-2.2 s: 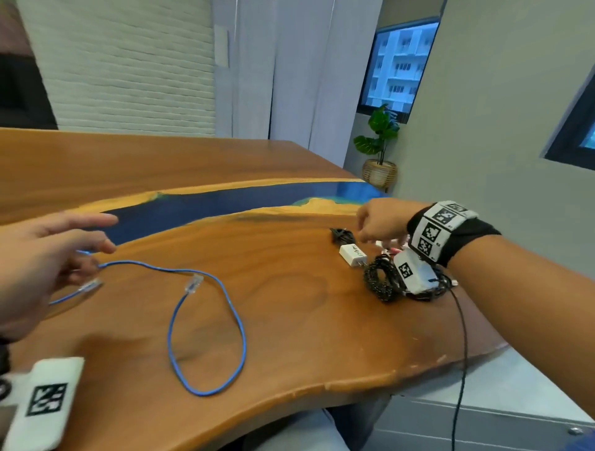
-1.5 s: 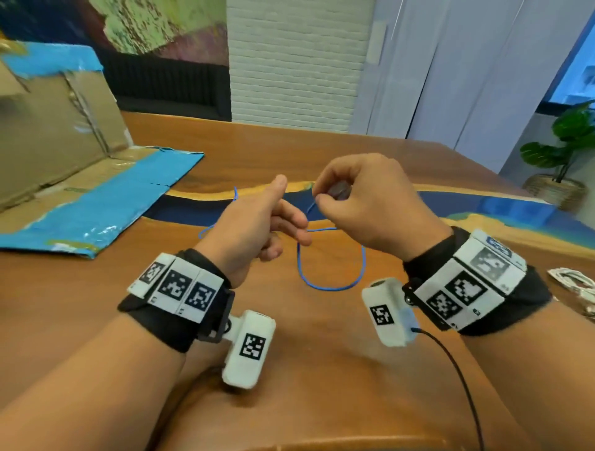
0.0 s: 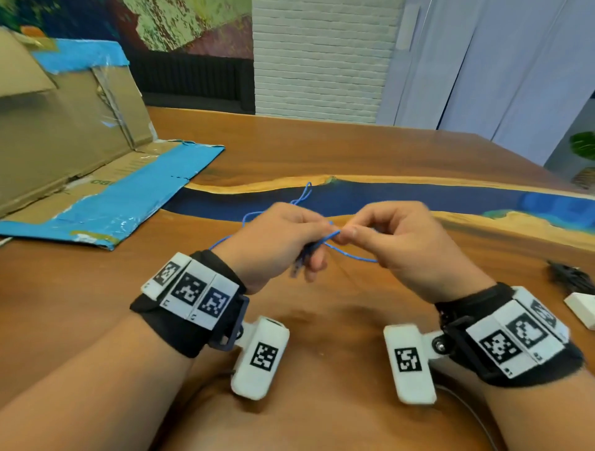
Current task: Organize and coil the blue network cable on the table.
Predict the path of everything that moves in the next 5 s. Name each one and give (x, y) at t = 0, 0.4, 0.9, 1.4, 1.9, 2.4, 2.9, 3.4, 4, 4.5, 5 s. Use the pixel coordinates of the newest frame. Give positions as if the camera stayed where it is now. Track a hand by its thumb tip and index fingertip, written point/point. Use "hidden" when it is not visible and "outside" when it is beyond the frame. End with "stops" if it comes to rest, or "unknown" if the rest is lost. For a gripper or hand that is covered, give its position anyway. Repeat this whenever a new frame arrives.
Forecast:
blue network cable: (311, 232) (315, 238) (334, 257) (319, 299) (380, 214) (368, 230) (360, 232) (312, 263) (308, 251) (368, 230) (364, 214)
left hand: (326, 222)/(341, 245) (286, 163)/(312, 155) (331, 220)/(355, 258) (311, 170)/(329, 161) (329, 223)/(332, 250) (323, 221)/(323, 242) (319, 223)/(324, 244) (300, 211)/(308, 224) (310, 243)/(321, 248) (324, 203)/(328, 249) (281, 173)/(290, 199)
right hand: (342, 232)/(347, 245) (338, 249)/(314, 250) (346, 230)/(362, 228) (322, 261)/(303, 265) (372, 203)/(389, 230) (339, 242)/(332, 225) (390, 187)/(382, 180) (455, 185)/(453, 155) (302, 263)/(313, 250) (412, 183)/(410, 168) (382, 245)/(373, 241)

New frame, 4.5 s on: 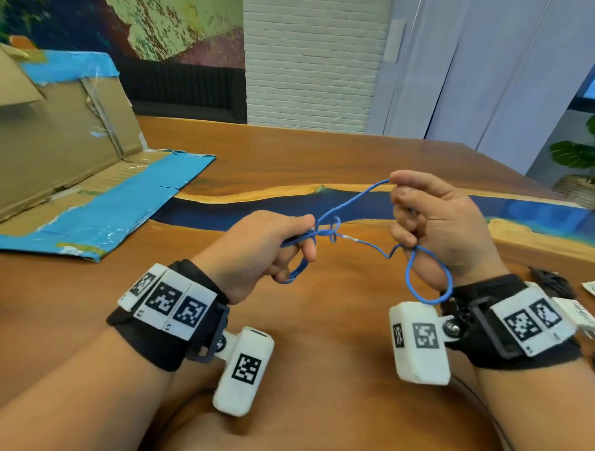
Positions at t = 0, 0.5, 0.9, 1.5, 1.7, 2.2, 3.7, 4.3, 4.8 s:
blue network cable: (353, 239) (349, 224) (357, 214) (290, 198) (299, 224) (337, 232) (325, 251) (305, 226) (295, 254)
left hand: (310, 214)/(314, 259) (268, 185)/(277, 210) (266, 189)/(275, 206) (290, 203)/(295, 225) (298, 206)/(295, 230) (276, 199)/(277, 215) (299, 197)/(315, 226) (269, 174)/(306, 171) (298, 207)/(314, 199)
right hand: (395, 194)/(392, 180) (365, 255)/(356, 251) (397, 212)/(400, 213) (331, 228)/(337, 182) (304, 230)/(309, 218) (369, 190)/(362, 199) (343, 208)/(339, 222) (329, 224)/(310, 237) (293, 290)/(282, 297)

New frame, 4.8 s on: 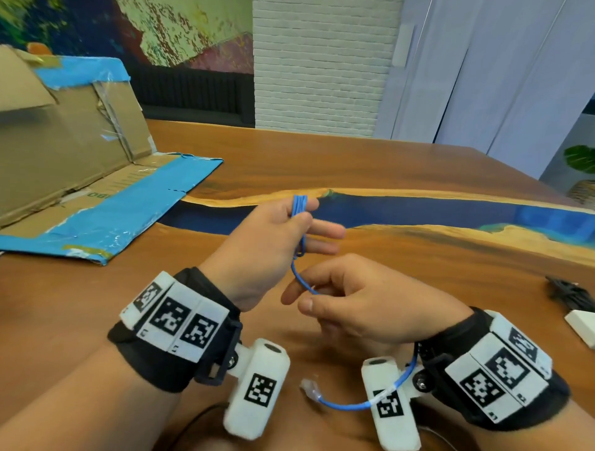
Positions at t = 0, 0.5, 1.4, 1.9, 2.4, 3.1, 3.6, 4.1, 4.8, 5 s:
blue network cable: (303, 260) (342, 263) (309, 275) (296, 246) (324, 276) (331, 272) (316, 220) (315, 228) (323, 228) (325, 225)
left hand: (306, 212)/(323, 204) (307, 208)/(300, 232) (312, 229)/(330, 247) (283, 189)/(301, 181) (312, 220)/(324, 209) (323, 249)/(331, 277) (284, 182)/(298, 200) (292, 205)/(301, 221) (300, 211)/(311, 232) (298, 211)/(309, 230)
right hand: (300, 298)/(288, 306) (370, 220)/(360, 209) (315, 271)/(312, 247) (311, 281)/(317, 279) (339, 253)/(337, 252) (338, 255)/(324, 251) (391, 225)/(384, 231) (373, 252)/(356, 232) (377, 211)/(364, 212) (403, 193)/(392, 199)

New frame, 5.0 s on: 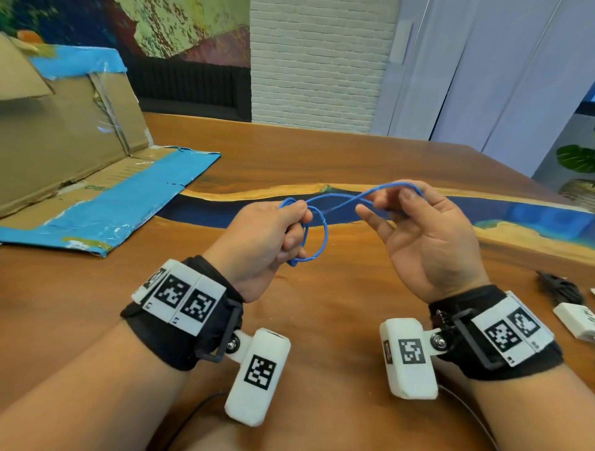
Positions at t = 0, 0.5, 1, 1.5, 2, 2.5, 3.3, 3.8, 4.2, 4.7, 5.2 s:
blue network cable: (325, 219) (338, 229) (322, 214) (302, 203) (319, 227) (321, 241) (335, 238) (318, 208) (297, 229) (351, 272) (329, 254)
left hand: (299, 204)/(310, 223) (309, 218)/(317, 240) (293, 197)/(307, 215) (272, 179)/(289, 195) (309, 212)/(318, 227) (313, 205)/(330, 237) (328, 194)/(351, 228) (298, 176)/(337, 180) (306, 196)/(321, 197) (341, 228)/(354, 286) (318, 216)/(329, 267)
right hand: (402, 187)/(392, 193) (423, 195)/(447, 147) (424, 204)/(439, 181) (372, 209)/(417, 175) (361, 214)/(358, 194) (335, 229)/(315, 224) (341, 211)/(315, 220) (349, 218)/(327, 192) (324, 266)/(306, 289) (359, 239)/(347, 233) (341, 219)/(316, 230)

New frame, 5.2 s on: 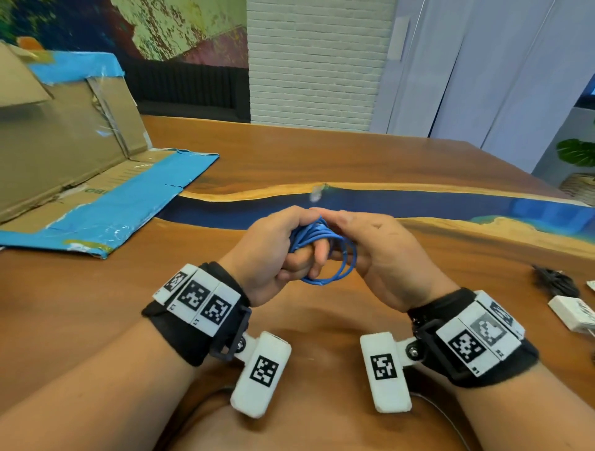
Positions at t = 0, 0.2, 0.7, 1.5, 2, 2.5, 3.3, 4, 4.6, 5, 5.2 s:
blue network cable: (323, 251) (312, 248) (317, 241) (316, 235) (306, 236) (312, 249) (308, 239) (308, 242) (320, 249) (307, 230) (300, 221)
left hand: (312, 214)/(322, 264) (305, 211)/(320, 243) (309, 192)/(313, 215) (309, 204)/(317, 216) (310, 218)/(311, 224) (323, 224)/(324, 234) (310, 196)/(321, 213) (322, 206)/(325, 222) (336, 215)/(338, 229) (312, 193)/(322, 208) (298, 185)/(307, 198)
right hand: (333, 217)/(310, 228) (315, 246)/(302, 220) (324, 242)/(313, 201) (408, 179)/(391, 182) (371, 197)/(383, 222) (344, 221)/(340, 213) (330, 226)/(323, 214) (312, 247)/(303, 224) (317, 263)/(303, 222) (318, 240)/(324, 206) (321, 226)/(324, 203)

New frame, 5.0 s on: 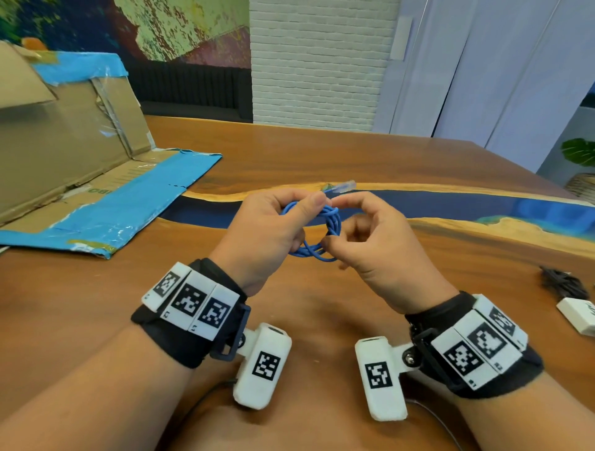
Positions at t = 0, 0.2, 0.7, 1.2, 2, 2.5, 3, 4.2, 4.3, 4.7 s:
blue network cable: (312, 230) (305, 221) (297, 213) (306, 210) (324, 219) (326, 222) (331, 216) (363, 197) (364, 197) (353, 190)
left hand: (318, 193)/(328, 208) (303, 185)/(312, 198) (274, 167)/(292, 192) (290, 166)/(300, 199) (312, 187)/(323, 195) (325, 228)/(291, 228) (303, 241)/(302, 221) (282, 196)/(316, 198) (282, 218)/(315, 189) (297, 209)/(304, 203)
right hand: (323, 241)/(329, 206) (327, 226)/(330, 203) (322, 239)/(318, 239) (321, 227)/(312, 227) (338, 219)/(340, 186) (333, 222)/(337, 194) (339, 217)/(347, 193) (374, 199)/(388, 179) (376, 199)/(391, 179) (369, 197)/(379, 171)

